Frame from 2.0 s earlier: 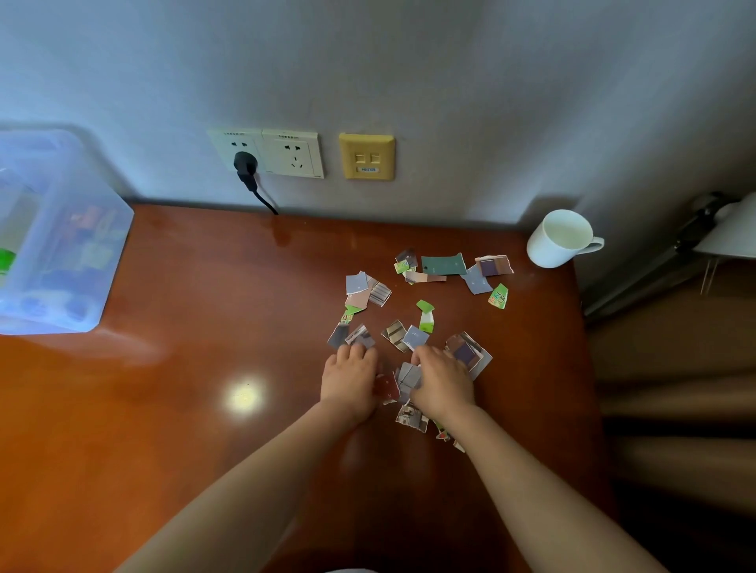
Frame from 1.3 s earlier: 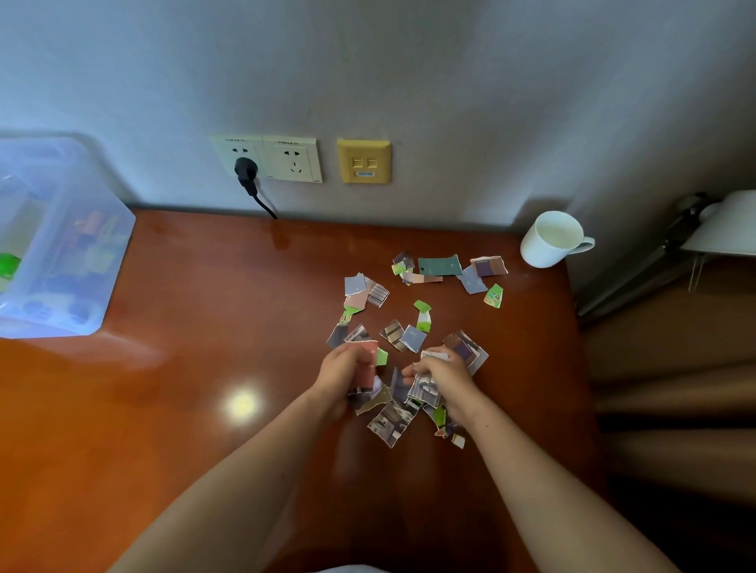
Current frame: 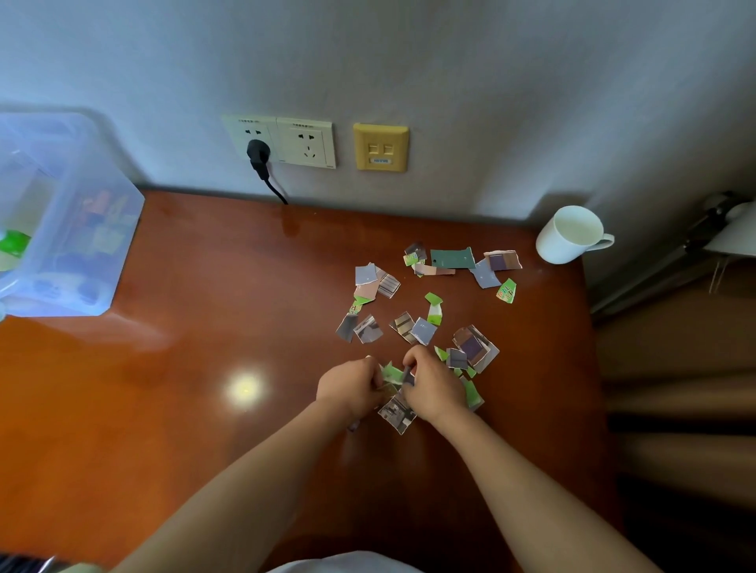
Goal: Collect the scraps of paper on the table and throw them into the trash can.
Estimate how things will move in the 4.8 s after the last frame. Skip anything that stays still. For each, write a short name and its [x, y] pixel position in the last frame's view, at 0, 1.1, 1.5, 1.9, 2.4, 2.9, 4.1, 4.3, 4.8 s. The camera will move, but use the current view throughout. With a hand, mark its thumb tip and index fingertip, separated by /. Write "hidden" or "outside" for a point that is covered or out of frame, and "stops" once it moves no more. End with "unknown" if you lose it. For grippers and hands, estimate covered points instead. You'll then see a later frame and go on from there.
bunch of red and grey paper scraps: [369, 399] [381, 407] [414, 394] [415, 393] [405, 401] [399, 386] outside outside outside
bunch of green and grey paper scraps: [408, 378] [439, 386] [459, 374] [457, 384] [451, 387] [437, 370] [62, 408] outside outside
left hand: [388, 385]/[371, 384] [401, 384]/[390, 391] [422, 407]/[400, 380] [411, 396]/[398, 404] [426, 394]/[411, 407] [414, 384]/[409, 398] outside outside outside
right hand: [405, 382]/[406, 363] [432, 377]/[435, 375] [448, 377]/[440, 371] [453, 396]/[463, 383] [457, 410]/[470, 387] [449, 393]/[445, 370] outside outside outside

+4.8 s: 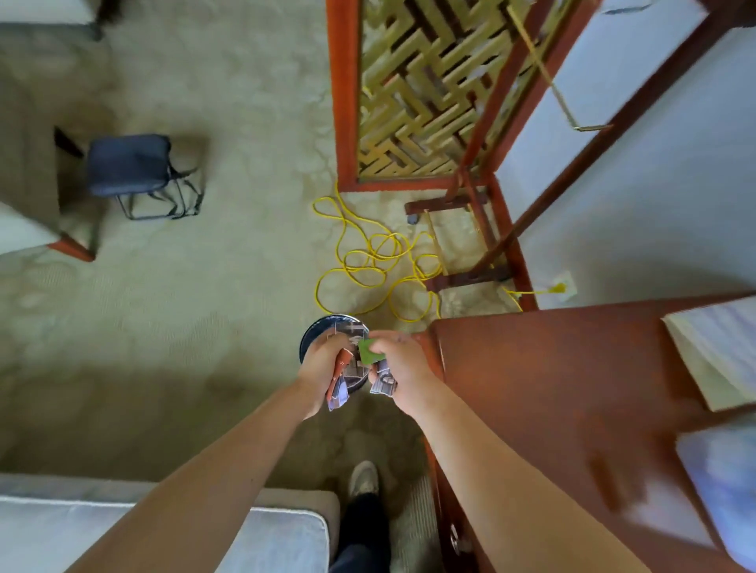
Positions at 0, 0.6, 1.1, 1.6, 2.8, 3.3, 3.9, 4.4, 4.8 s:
bunch of green and grey paper scraps: [377, 364] [353, 368] [352, 364] [352, 364] hidden hidden hidden hidden hidden
left hand: [353, 348]/[361, 347] [328, 348]/[328, 349] [316, 336]/[322, 348] [330, 354]/[334, 356] outside outside outside outside outside
right hand: [373, 352]/[367, 340] [339, 349]/[336, 341] [344, 335]/[340, 343] [355, 359]/[351, 357] outside outside outside outside outside

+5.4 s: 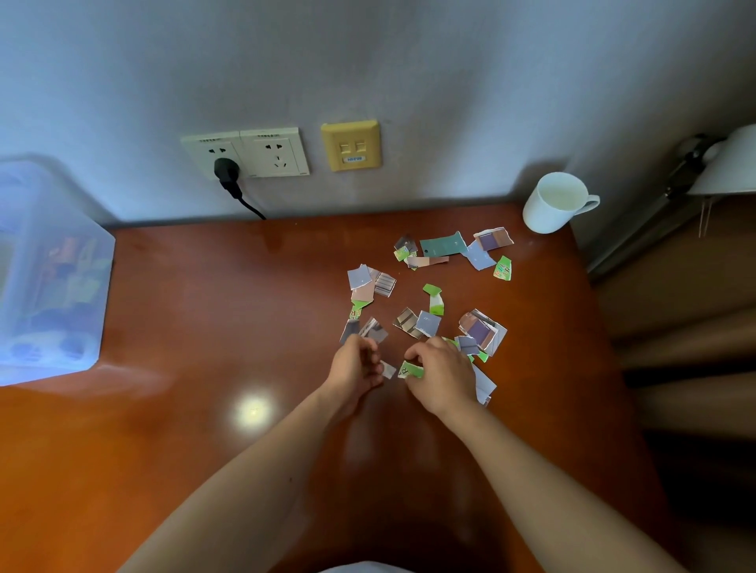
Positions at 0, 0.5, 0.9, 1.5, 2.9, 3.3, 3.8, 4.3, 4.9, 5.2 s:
bunch of small purple and green paper scraps: [384, 370] [383, 371] [384, 373] [430, 369] [470, 403] [459, 390] [454, 403] [457, 443] [452, 441] [442, 407]
bunch of small grey-blue and green paper scraps: [411, 370] [409, 372] [413, 360] [479, 371] [511, 433] [518, 435] [500, 426] [493, 422] [498, 418] [513, 429]
left hand: [369, 350]/[375, 351] [378, 366]/[381, 357] [385, 365]/[379, 357] [433, 353]/[439, 357] [463, 401]/[456, 393] [451, 400]/[466, 390] [465, 370]/[461, 396] [476, 417]/[477, 403] [472, 413]/[466, 410] [460, 394]/[453, 404]
right hand: [407, 370]/[405, 350] [409, 370]/[405, 361] [408, 365]/[406, 354] [468, 359]/[476, 366] [503, 404]/[514, 399] [516, 424]/[514, 404] [491, 421]/[495, 410] [492, 419]/[490, 410] [492, 417]/[491, 418] [504, 419]/[509, 410]

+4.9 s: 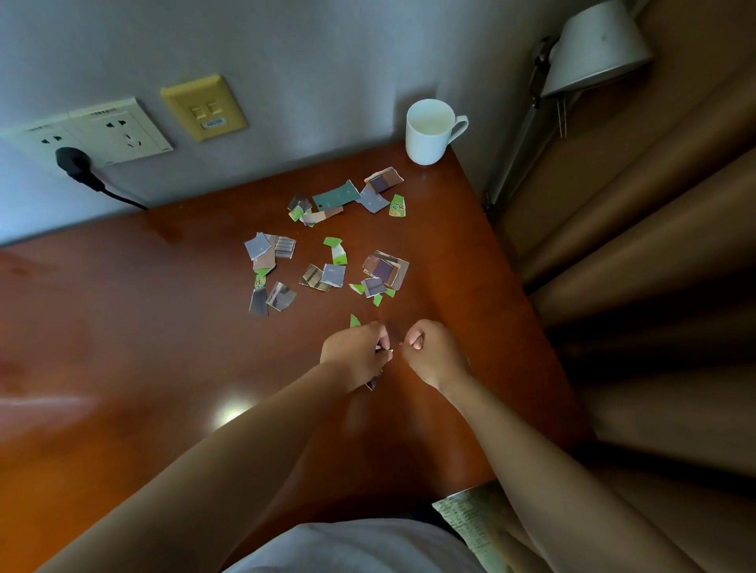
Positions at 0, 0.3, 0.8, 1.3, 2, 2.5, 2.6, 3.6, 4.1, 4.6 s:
bunch of small purple and green paper scraps: [374, 376] [351, 345] [326, 346] [340, 344] [350, 326] [323, 312] [322, 310] [340, 328] [340, 327] [314, 315]
bunch of small grey-blue and green paper scraps: [413, 344] [421, 348] [401, 342] [384, 305] [377, 301] [392, 314] [390, 309] [366, 291] [367, 290] [376, 309]
left hand: [388, 345]/[383, 344] [368, 329]/[358, 338] [349, 317]/[330, 337] [332, 321]/[349, 323] [353, 319]/[345, 311] [329, 295]/[333, 302] [329, 276]/[335, 297] [349, 297]/[351, 281] [351, 294]/[344, 298] [321, 298]/[319, 301]
right hand: [407, 344]/[406, 345] [412, 341]/[413, 332] [379, 312]/[394, 327] [375, 302]/[382, 294] [373, 298]/[374, 300] [379, 304]/[382, 299] [376, 295]/[380, 294] [364, 296]/[360, 281] [367, 294]/[364, 283] [370, 303]/[366, 292]

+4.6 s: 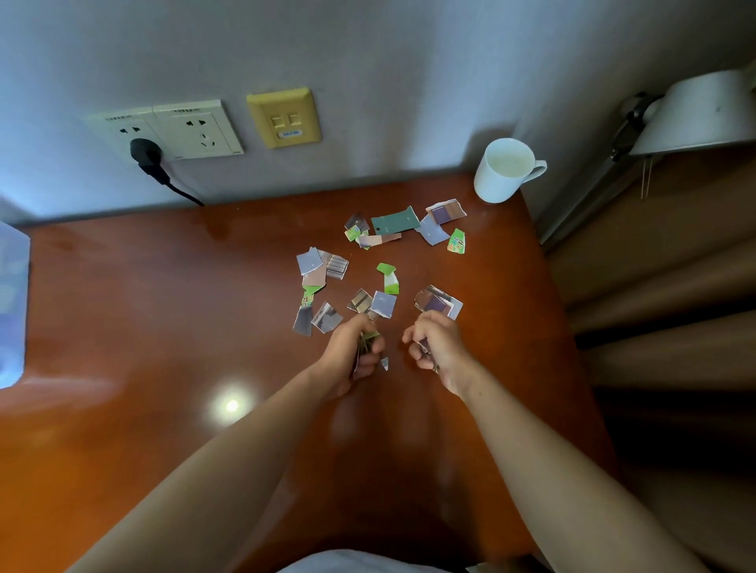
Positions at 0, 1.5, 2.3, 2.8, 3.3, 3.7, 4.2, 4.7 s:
bunch of small purple and green paper scraps: [364, 348] [255, 441] outside outside outside outside outside hidden
bunch of small grey-blue and green paper scraps: [426, 351] [325, 425] outside outside outside outside outside hidden
left hand: [373, 331]/[372, 335] [260, 401]/[245, 428] outside outside outside outside outside outside
right hand: [420, 342]/[419, 332] [309, 396]/[302, 401] outside outside outside outside outside outside

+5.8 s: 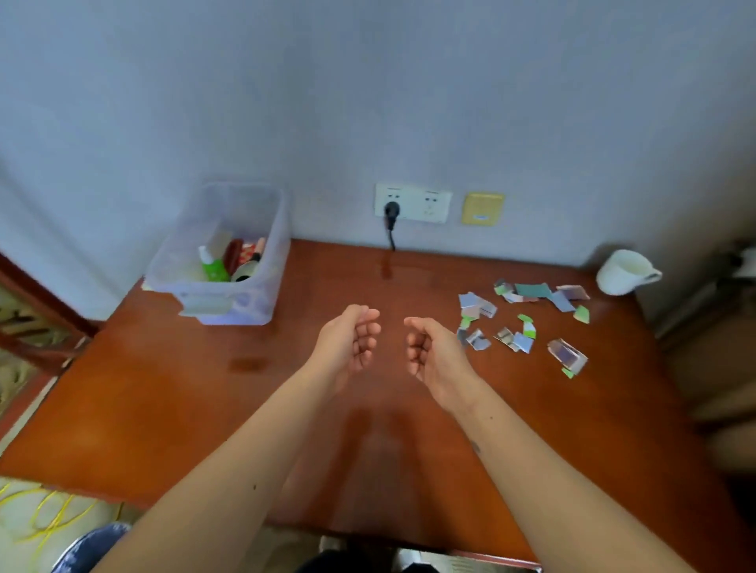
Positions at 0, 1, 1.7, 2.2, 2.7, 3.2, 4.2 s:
stack of purple and brown paper scraps: [567, 356] [567, 356] [558, 349] [552, 353] [552, 352] [555, 347] [535, 348]
left hand: [366, 310]/[380, 316] [557, 339]/[555, 339] [538, 330]/[531, 318] [529, 335]/[516, 320] [529, 334]/[521, 320] [529, 330]/[516, 322] [511, 330]/[517, 325]
right hand: [408, 327]/[402, 326] [594, 349]/[589, 346] [557, 351]/[567, 332] [553, 348]/[559, 340] [553, 348]/[558, 338] [560, 347]/[555, 333] [533, 332]/[525, 324]

